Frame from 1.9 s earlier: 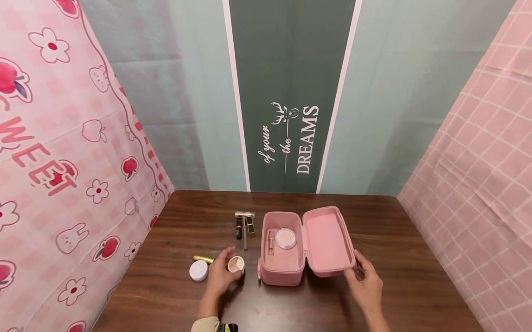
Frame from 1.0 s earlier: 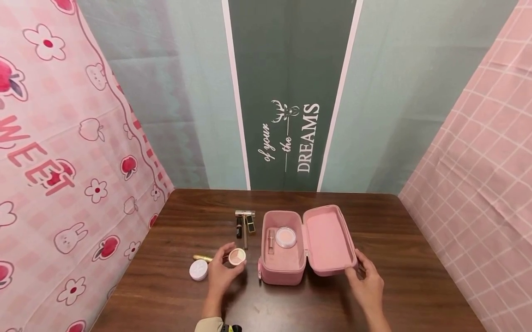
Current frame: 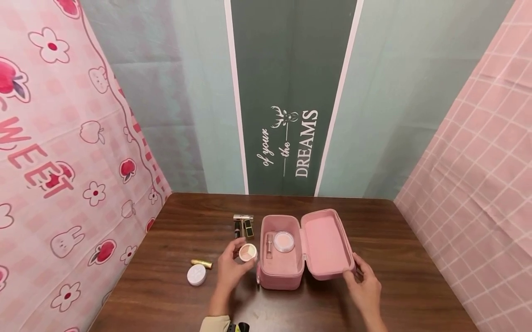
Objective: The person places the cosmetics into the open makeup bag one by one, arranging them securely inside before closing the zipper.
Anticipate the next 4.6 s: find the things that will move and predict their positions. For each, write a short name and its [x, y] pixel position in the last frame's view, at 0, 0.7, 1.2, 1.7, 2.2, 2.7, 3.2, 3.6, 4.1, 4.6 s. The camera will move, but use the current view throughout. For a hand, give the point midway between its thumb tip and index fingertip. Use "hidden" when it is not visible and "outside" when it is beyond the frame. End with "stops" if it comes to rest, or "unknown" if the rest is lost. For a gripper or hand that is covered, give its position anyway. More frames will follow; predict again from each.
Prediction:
small round beige concealer jar: [248, 253] [257, 251] [263, 246] [268, 243] [273, 242] [278, 242] [284, 242] [289, 243] [294, 247] [294, 249]
left hand: [255, 253] [265, 254] [272, 247] [277, 244] [282, 243] [286, 244] [293, 245] [294, 246] [298, 250] [299, 253]

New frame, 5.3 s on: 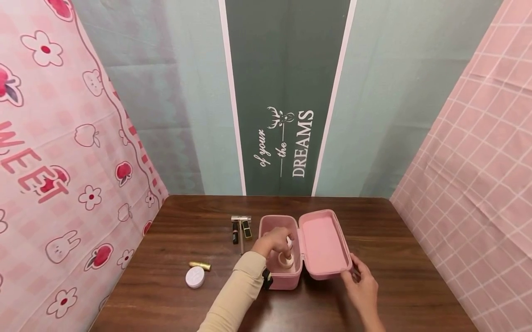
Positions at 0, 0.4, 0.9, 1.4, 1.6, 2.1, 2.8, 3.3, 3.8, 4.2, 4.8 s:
left hand: [296, 252] [295, 254] [292, 257] [286, 260] [285, 261] [277, 256] [267, 256] [258, 252] [247, 257] [238, 260] [224, 264]

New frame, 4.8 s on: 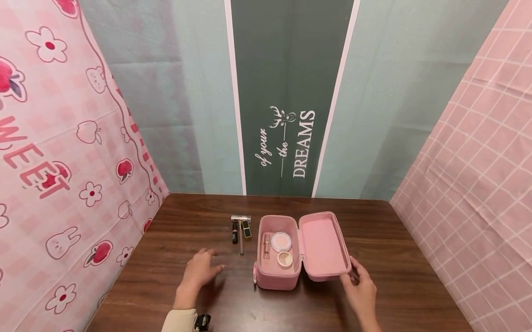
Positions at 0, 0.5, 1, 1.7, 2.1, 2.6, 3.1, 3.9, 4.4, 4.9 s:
round white powder jar: hidden hidden [195, 272] [194, 273] [195, 273] [194, 276] [192, 277] [196, 269] [203, 267] [208, 265]
left hand: [223, 263] [214, 267] [209, 270] [200, 274] [200, 276] [199, 279] [199, 279] [201, 271] [208, 269] [213, 267]

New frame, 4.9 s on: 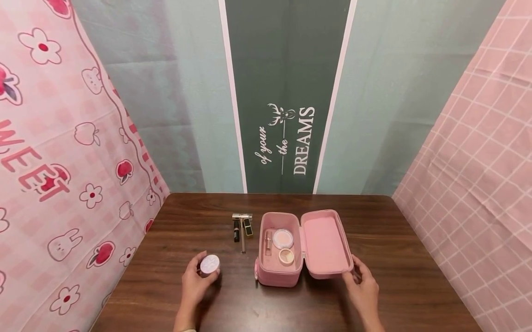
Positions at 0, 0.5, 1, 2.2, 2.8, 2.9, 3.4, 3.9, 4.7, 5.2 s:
round white powder jar: [209, 265] [222, 256] [238, 251] [264, 252] [273, 254] [275, 253] [278, 251] [278, 257] [272, 264] [271, 264]
left hand: [214, 266] [226, 257] [245, 250] [270, 255] [280, 256] [281, 256] [282, 254] [283, 257] stops

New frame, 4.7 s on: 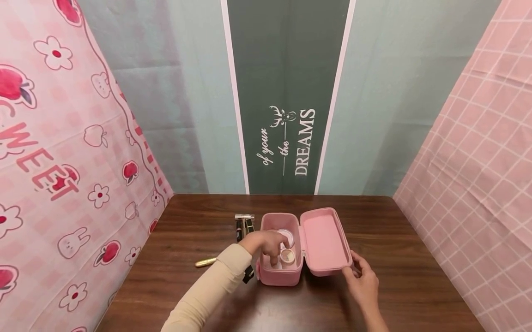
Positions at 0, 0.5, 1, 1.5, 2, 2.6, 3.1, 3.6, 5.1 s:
left hand: [286, 259] [287, 258] [287, 259] [278, 253] [268, 256] [263, 257] [255, 259] [249, 261] [229, 255]

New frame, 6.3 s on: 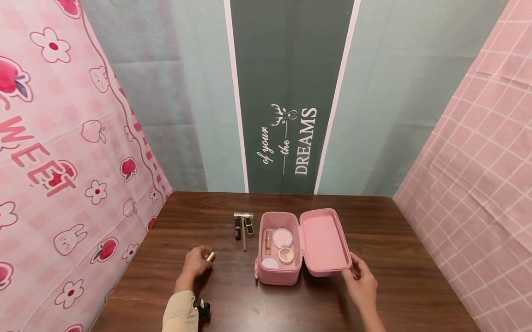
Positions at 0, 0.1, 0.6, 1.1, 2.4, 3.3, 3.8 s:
slim gold cosmetic tube: [209, 257] [210, 256] [210, 253] [217, 251] [247, 236] [274, 232] [272, 227]
left hand: [213, 261] [213, 261] [214, 257] [221, 256] [248, 239] [275, 236] [274, 229]

